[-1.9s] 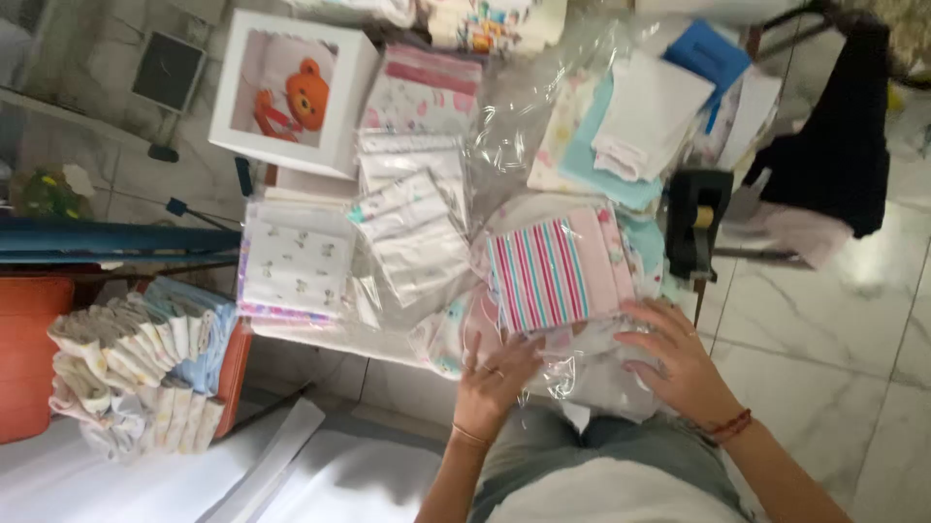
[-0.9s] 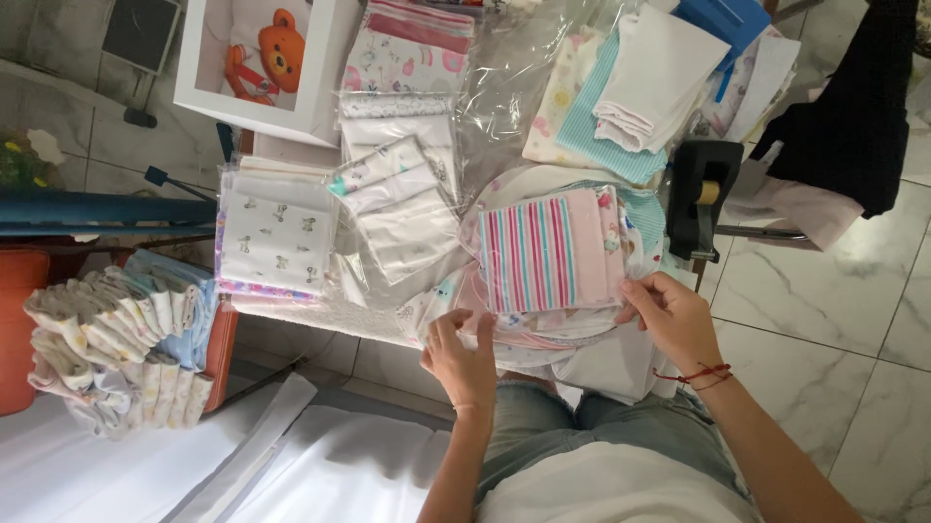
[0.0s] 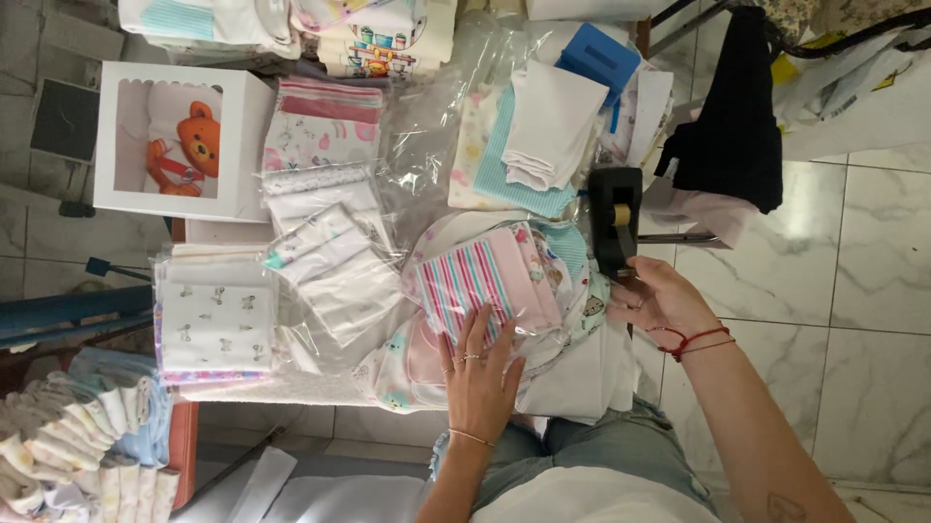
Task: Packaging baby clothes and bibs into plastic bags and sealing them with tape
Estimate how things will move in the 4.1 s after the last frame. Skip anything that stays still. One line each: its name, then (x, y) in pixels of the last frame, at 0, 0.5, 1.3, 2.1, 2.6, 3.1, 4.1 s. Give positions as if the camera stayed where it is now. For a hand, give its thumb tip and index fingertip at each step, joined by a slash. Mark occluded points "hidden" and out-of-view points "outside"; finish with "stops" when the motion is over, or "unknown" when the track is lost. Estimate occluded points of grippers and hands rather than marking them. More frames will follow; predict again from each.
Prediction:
right hand: (628, 259)/(636, 274) (641, 286)/(645, 292) (642, 286)/(649, 291) (639, 281)/(635, 289) (641, 273)/(632, 283) (650, 289)/(650, 302) (565, 320)/(552, 319)

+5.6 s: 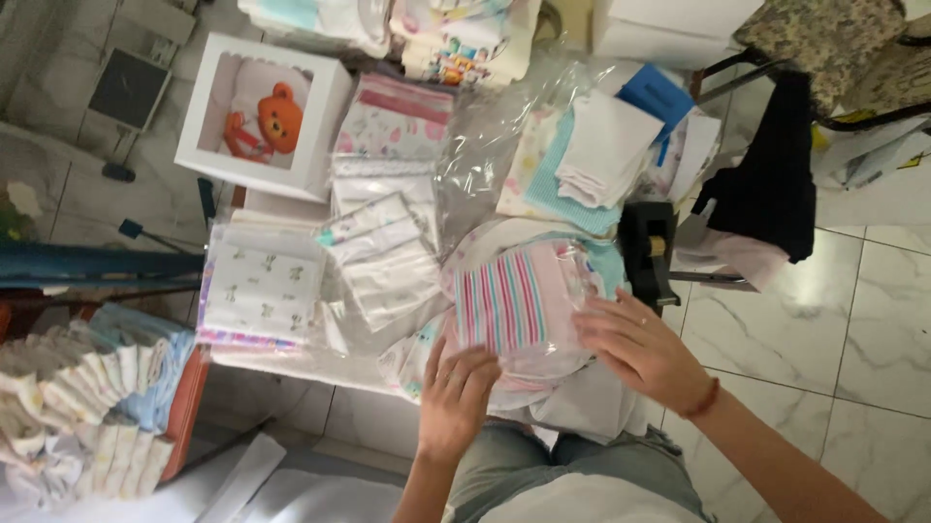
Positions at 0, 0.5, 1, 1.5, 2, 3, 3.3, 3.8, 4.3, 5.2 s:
bagged pink and striped cloths: (518, 301) (554, 353) (547, 340) (544, 349) (550, 352) (548, 354) (548, 358) (541, 358) (499, 360) (274, 115)
blue hole punch: (656, 96) (656, 96) (650, 89) (624, 204) (567, 273) (591, 254) (611, 256) (567, 247) stops
left hand: (497, 367)/(495, 371) (501, 308)/(507, 306) (505, 281)/(507, 279) (520, 291)/(523, 291) (525, 295)/(521, 292) (510, 291)/(521, 295) (531, 297)/(531, 297) (514, 328)/(520, 332) (448, 339)/(457, 331) (372, 294)/(339, 293)
right hand: (593, 352)/(575, 340) (618, 299)/(603, 304) (646, 105)/(671, 89) (647, 235)/(654, 152) (565, 288)/(549, 251) (589, 262)/(581, 228) (616, 254)/(622, 222) (564, 250)/(572, 226) (529, 344)/(534, 353) (379, 184)/(389, 162)

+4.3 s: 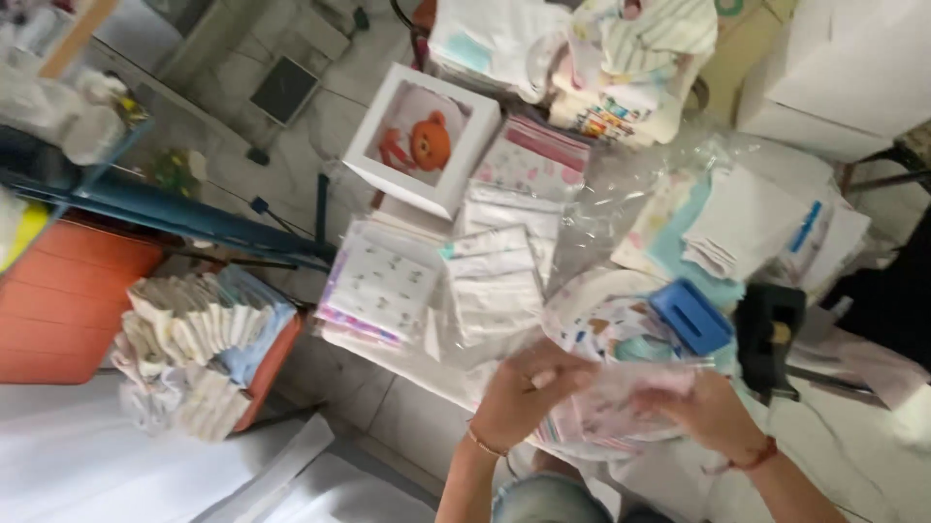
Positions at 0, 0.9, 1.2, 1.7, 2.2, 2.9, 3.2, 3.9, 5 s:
bagged pink and striped cloths: (611, 407) (439, 141) stops
bagged white crown-print cloths: (493, 283) (494, 280) (490, 283) (644, 441) (674, 445) (622, 363) (618, 363) (617, 366) (623, 353)
left hand: (584, 374)/(592, 369) (481, 314)/(450, 305) (483, 313)/(479, 291) (487, 493)/(564, 428) (611, 382)/(611, 375) (579, 433)/(580, 427) (588, 453)/(588, 450) (576, 419)/(574, 409) (628, 416)/(628, 383)
right hand: (638, 399)/(640, 410) (534, 218)/(542, 200) (627, 371)/(613, 360) (713, 405)/(718, 390) (742, 405)/(748, 383) (706, 437)/(696, 434) (709, 443)/(690, 441) (685, 400)/(685, 412) (792, 398)/(794, 413)

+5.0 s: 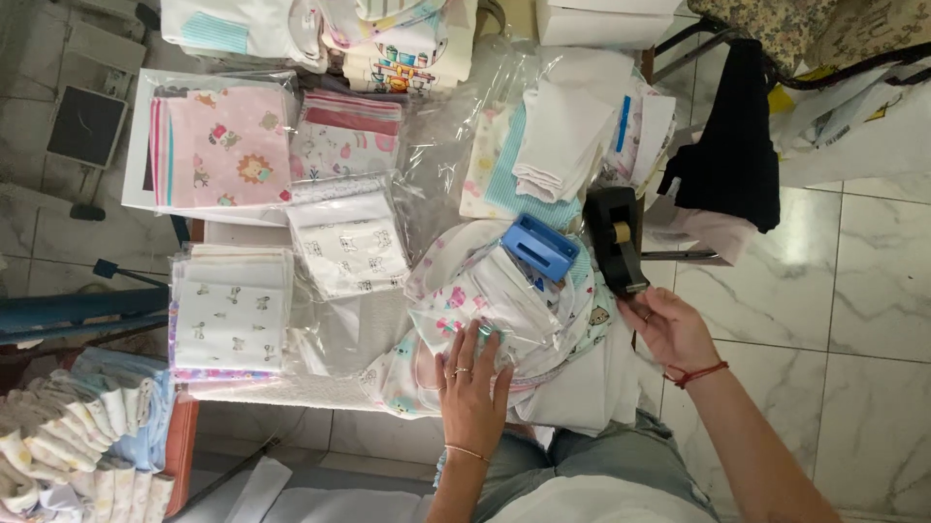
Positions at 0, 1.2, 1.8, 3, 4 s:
bagged white crown-print cloths: (486, 308) (478, 316) (468, 316) (465, 316) (518, 389)
left hand: (506, 368)/(497, 337) (509, 368)/(494, 336) (503, 374)/(478, 337) (468, 381)/(468, 386) (490, 335)/(494, 326)
right hand: (648, 292)/(652, 305) (493, 331)/(463, 315) (504, 292)/(519, 276) (543, 326)/(538, 327) (567, 326)/(569, 328)

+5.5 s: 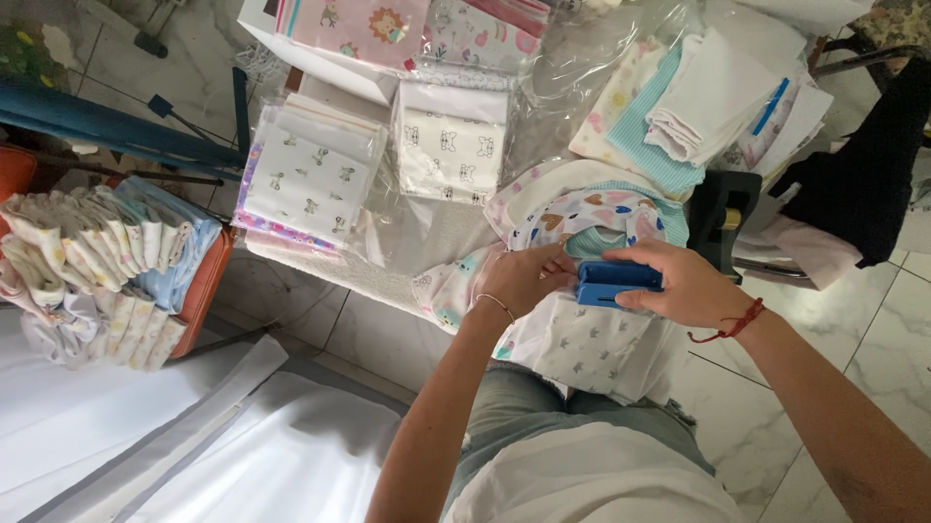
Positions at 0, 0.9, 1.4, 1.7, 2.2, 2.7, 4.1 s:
bagged white crown-print cloths: (579, 341) (574, 344) (577, 352) (558, 266) outside outside outside
bagged white animal-print cloths: (451, 137) (451, 137) (451, 137) (451, 137) (451, 137) (451, 137) (564, 269)
blue hole punch: (618, 283) (625, 285) (636, 213) stops
left hand: (572, 279)/(570, 269) (564, 278)/(564, 268) (564, 302)/(562, 305) (514, 257)/(528, 240) outside (408, 49)/outside (473, 269)/(457, 221)
right hand: (614, 299)/(602, 257) (623, 298)/(619, 253) (646, 208)/(652, 191) (698, 230)/(711, 202) (672, 288)/(678, 255) (643, 291)/(629, 278) (677, 234)/(673, 227)

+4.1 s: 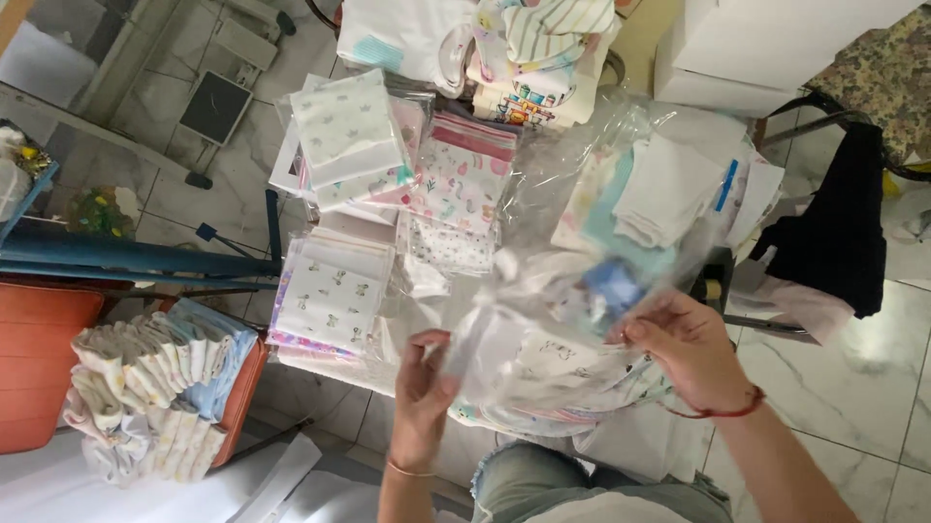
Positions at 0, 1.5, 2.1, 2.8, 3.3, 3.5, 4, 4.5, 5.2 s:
bagged white animal-print cloths: (550, 360) (542, 347) (542, 341) (540, 341) (539, 342) (541, 340) (538, 344) (528, 339) (526, 343)
left hand: (459, 379)/(444, 335) (509, 426)/(509, 430) (552, 393)/(544, 363) (552, 394)/(547, 362) (553, 394)/(546, 361) (550, 394)/(543, 362) (544, 394)/(535, 365) (551, 393)/(539, 372) (545, 391)/(537, 359)
right hand: (632, 328)/(629, 321) (611, 366)/(614, 377) (614, 364)/(623, 359) (738, 337)/(718, 346) (706, 358)/(705, 361) (714, 359)/(720, 370) (683, 370)/(681, 368) (541, 383)/(510, 365) (518, 303)/(517, 303)

